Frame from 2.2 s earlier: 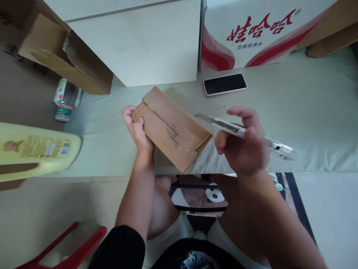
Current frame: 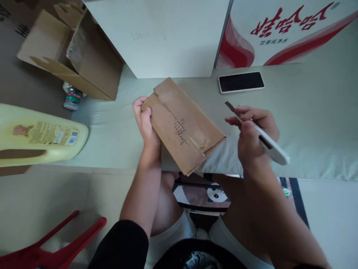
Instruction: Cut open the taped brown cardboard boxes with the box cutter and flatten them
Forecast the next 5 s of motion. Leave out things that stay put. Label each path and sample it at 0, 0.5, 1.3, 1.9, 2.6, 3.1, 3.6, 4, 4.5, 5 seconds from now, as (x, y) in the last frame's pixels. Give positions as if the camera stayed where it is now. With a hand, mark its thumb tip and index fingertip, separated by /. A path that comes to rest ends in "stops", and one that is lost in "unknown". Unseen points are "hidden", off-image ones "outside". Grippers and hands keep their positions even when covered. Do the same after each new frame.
small brown cardboard box: (182, 126) (181, 129) (188, 130) (188, 130) (186, 124) (185, 120) (192, 115) (209, 102) (200, 103) (191, 99)
white box cutter: (260, 135) (230, 139) (275, 161) (280, 157) (218, 133) hidden hidden hidden hidden hidden
left hand: (145, 105)/(146, 102) (138, 103)/(146, 110) (149, 102)/(150, 109) (150, 102)/(149, 111) unknown
right hand: (239, 122)/(236, 121) (209, 136)/(209, 130) (258, 146)/(245, 161) (250, 147)/(251, 165) (219, 133)/(211, 128) (225, 129)/(212, 114) (198, 143)/(207, 125) (206, 132)/(218, 123) (205, 134)/(207, 128) (211, 130)/(214, 130)

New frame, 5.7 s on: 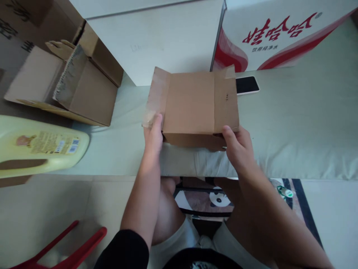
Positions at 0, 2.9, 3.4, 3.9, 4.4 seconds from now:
small brown cardboard box: (192, 108) (185, 107) (173, 98) (174, 94) (194, 97)
left hand: (160, 114)/(160, 110) (144, 113)/(150, 116) (129, 112)/(147, 106) (160, 112)/(155, 113) (151, 112)/(154, 112)
right hand: (221, 125)/(216, 133) (242, 121)/(245, 115) (209, 136)/(204, 129) (209, 137)/(204, 132) (221, 131)/(217, 128)

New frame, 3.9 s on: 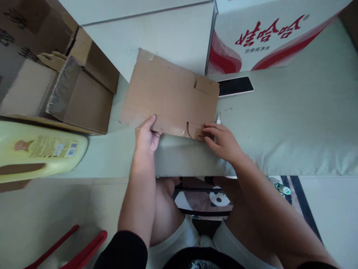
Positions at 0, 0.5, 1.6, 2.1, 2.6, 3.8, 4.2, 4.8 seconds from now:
small brown cardboard box: (169, 96) (189, 99) outside hidden hidden hidden hidden hidden
white box cutter: (219, 120) (219, 120) (219, 120) (219, 120) (204, 136) (185, 120) (213, 129) (254, 142)
brown cardboard box with torn flap: (64, 97) (64, 97) (64, 97) (64, 97) (64, 97) (156, 109) (199, 130) (201, 124)
left hand: (156, 114)/(152, 115) (148, 114)/(150, 114) (126, 107)/(146, 113) (120, 109)/(137, 115) (111, 121)/(120, 126) (43, 155)/(51, 156) (114, 116)/(125, 106) (157, 108)/(157, 101)
right hand: (206, 137)/(201, 132) (216, 131)/(213, 128) outside (247, 123)/(251, 121) (204, 139)/(205, 133) (176, 120)/(169, 117) (240, 128)/(254, 138) (226, 139)/(245, 117)

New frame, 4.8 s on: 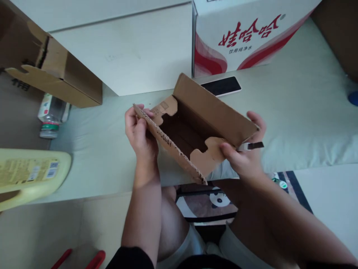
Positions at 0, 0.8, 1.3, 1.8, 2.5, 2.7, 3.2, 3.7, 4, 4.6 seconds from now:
white box cutter: (249, 146) (232, 136) (226, 152) (243, 154) (224, 175) (222, 176) (218, 175) stops
brown cardboard box with torn flap: (193, 129) (182, 137) (186, 104) (196, 124) (185, 145) (184, 146) stops
left hand: (143, 118)/(142, 109) (132, 119)/(138, 112) (140, 117)/(155, 126) (169, 135)/(168, 142) (149, 122)/(153, 114) (143, 122)/(153, 116) stops
right hand: (220, 144)/(237, 120) (216, 132)/(215, 137) (216, 149)/(201, 136) (241, 150)/(212, 145) (213, 182)/(189, 173) (209, 183)/(188, 174) (204, 182)/(188, 174) stops

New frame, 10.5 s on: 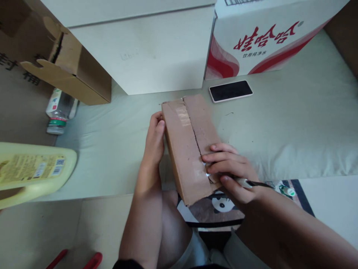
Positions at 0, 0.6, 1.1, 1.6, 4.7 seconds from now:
white box cutter: (246, 183) (246, 183) (246, 183) (246, 187) (226, 154)
brown cardboard box with torn flap: (191, 150) (191, 150) (192, 149) (188, 148) (186, 124)
left hand: (161, 119)/(167, 115) (162, 118)/(167, 115) (162, 120)/(167, 116) (171, 130)/(160, 103) (143, 115)/(157, 114)
right hand: (219, 178)/(208, 177) (220, 179)/(208, 176) (219, 178)/(207, 175) (218, 182)/(204, 175) (215, 141)/(211, 147)

